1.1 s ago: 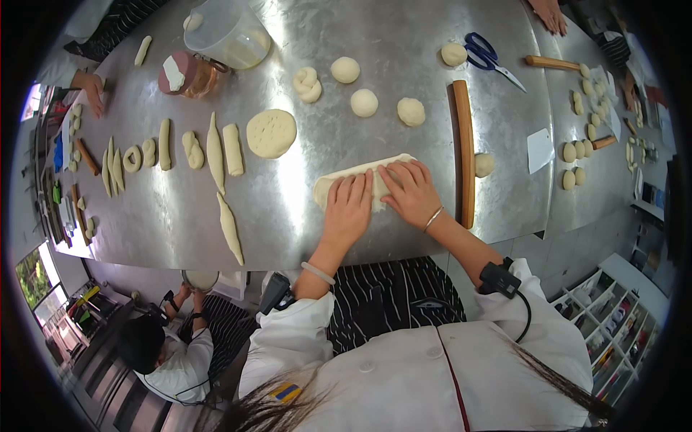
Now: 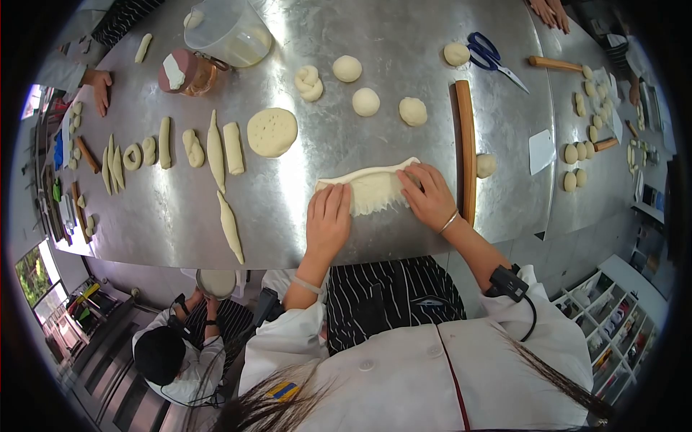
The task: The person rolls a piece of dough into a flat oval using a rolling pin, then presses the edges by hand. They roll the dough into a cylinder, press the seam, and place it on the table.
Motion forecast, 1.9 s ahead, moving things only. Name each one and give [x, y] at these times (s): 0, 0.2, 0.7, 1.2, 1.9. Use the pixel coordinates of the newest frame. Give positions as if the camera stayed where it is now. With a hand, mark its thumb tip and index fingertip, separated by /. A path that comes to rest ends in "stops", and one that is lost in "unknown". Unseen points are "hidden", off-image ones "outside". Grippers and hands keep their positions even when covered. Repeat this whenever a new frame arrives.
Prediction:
left hand: [342, 210]/[346, 185] [354, 197]/[355, 170] [360, 212]/[363, 191] [366, 209]/[367, 186] [363, 203]/[366, 182]
right hand: [407, 191]/[401, 172] [397, 188]/[394, 165] [397, 204]/[392, 181] [396, 202]/[390, 183] [392, 198]/[387, 180]

